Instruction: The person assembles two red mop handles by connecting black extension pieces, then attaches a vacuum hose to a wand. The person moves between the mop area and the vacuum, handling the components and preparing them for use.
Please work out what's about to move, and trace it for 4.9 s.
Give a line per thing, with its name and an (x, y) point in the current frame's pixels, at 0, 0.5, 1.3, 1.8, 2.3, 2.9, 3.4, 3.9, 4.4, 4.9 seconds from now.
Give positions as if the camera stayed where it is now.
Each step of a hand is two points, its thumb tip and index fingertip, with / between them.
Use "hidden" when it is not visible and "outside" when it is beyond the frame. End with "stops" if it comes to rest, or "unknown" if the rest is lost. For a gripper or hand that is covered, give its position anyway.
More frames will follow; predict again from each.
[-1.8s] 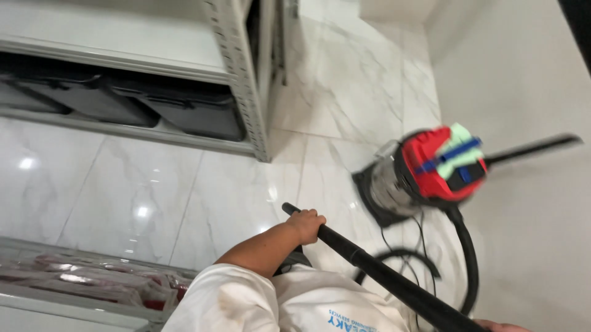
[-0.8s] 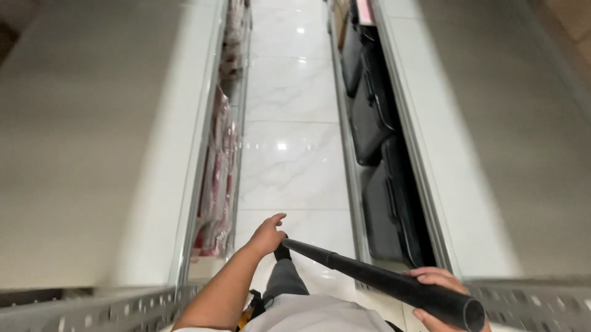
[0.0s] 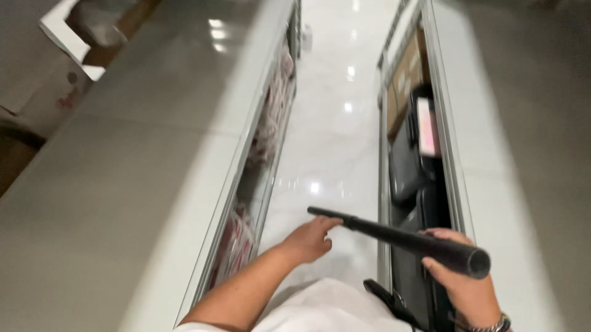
black vacuum wand tube: (356, 224) (341, 84) outside outside outside outside outside outside outside outside
left hand: (328, 239)/(341, 218) (348, 94)/(350, 77) outside outside outside outside outside outside outside outside
right hand: (426, 258)/(435, 233) (362, 87)/(368, 71) outside outside outside outside outside outside outside outside

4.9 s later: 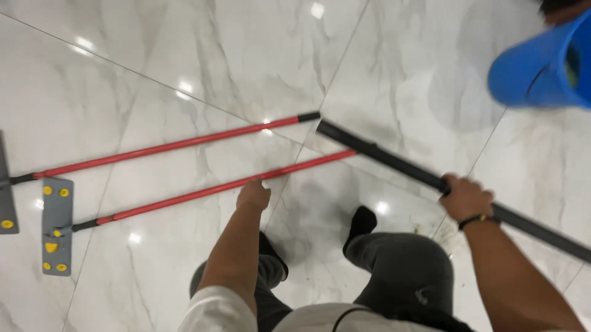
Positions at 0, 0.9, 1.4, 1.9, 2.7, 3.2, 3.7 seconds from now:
black vacuum wand tube: (448, 187) hidden hidden hidden (409, 174) (431, 150) (453, 126)
red-handled flat mop: (208, 192) (201, 194) (185, 200) (183, 198) (182, 202) (179, 197) (185, 196)
left hand: (271, 191)/(261, 179) (239, 182)/(243, 176) (211, 195)/(216, 190) (204, 199)/(212, 193) (217, 201)/(214, 201) (207, 195)/(208, 195) (212, 196)/(209, 193)

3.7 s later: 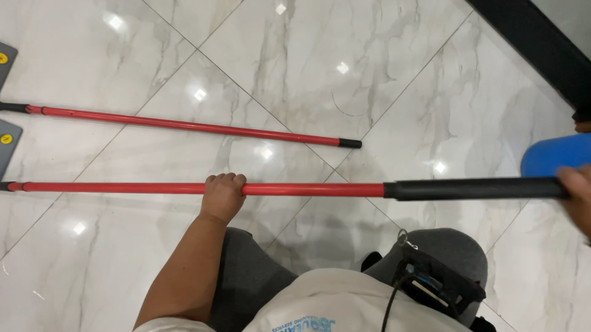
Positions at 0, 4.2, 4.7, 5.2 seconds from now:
black vacuum wand tube: (540, 188) hidden (441, 179) (426, 181)
red-handled flat mop: (194, 188) (163, 190) stops
left hand: (243, 192)/(241, 188) (230, 187)/(232, 183) (229, 184)/(230, 180) (225, 184)/(227, 182)

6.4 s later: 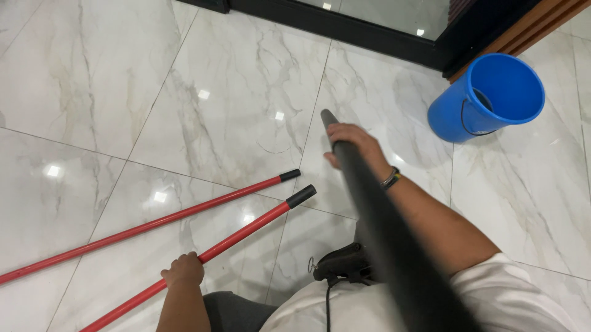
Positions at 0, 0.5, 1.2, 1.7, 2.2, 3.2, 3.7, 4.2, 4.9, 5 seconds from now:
black vacuum wand tube: (348, 157) (383, 160) (420, 127) (447, 120) (491, 97) (457, 104) (475, 96) (479, 92) (469, 89) (472, 85)
red-handled flat mop: (155, 289) (144, 291) (146, 302) (132, 306) (109, 331) stops
left hand: (192, 264)/(196, 261) (191, 267)/(191, 263) (195, 274)/(195, 271) (194, 267)/(193, 262) (219, 246)/(217, 244) (352, 221)/(349, 210) (346, 214)/(342, 207) (340, 203)/(336, 203) (359, 213)/(348, 202) (353, 212)/(344, 196)
right hand: (327, 153)/(332, 138) (364, 171)/(368, 159) (383, 144)/(387, 137) (454, 105)/(445, 110) (497, 88)/(478, 94) (464, 93)/(448, 98) (483, 83)/(468, 92) (488, 79)/(470, 90) (477, 77)/(460, 86) (483, 72)/(466, 81)

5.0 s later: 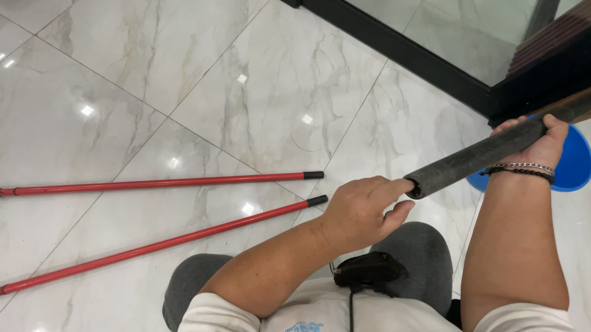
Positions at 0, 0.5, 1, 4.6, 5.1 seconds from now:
black vacuum wand tube: (539, 125) (501, 129) (484, 161) hidden hidden
left hand: (408, 205)/(404, 186) (321, 158)/(336, 164) (279, 191)/(282, 193) (354, 212)/(357, 202) (360, 205)/(362, 205)
right hand: (556, 116)/(534, 120) (488, 110)/(504, 90) (465, 149)/(491, 133) unknown

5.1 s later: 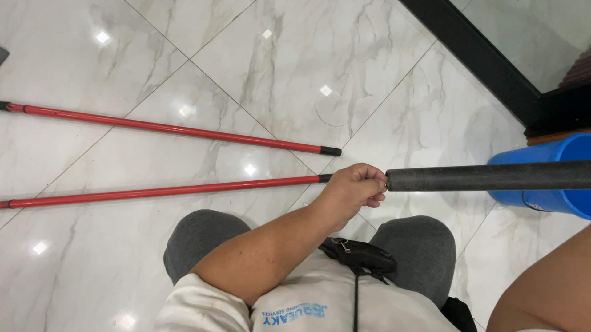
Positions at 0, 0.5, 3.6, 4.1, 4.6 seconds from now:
black vacuum wand tube: hidden (537, 175) hidden hidden outside
pale yellow wad of debris: hidden hidden (385, 163) (356, 163) (337, 163)
left hand: (384, 184)/(385, 183) (343, 165)/(340, 160) (368, 172)/(363, 171) (334, 183)/(330, 160) (288, 210)/(292, 201)

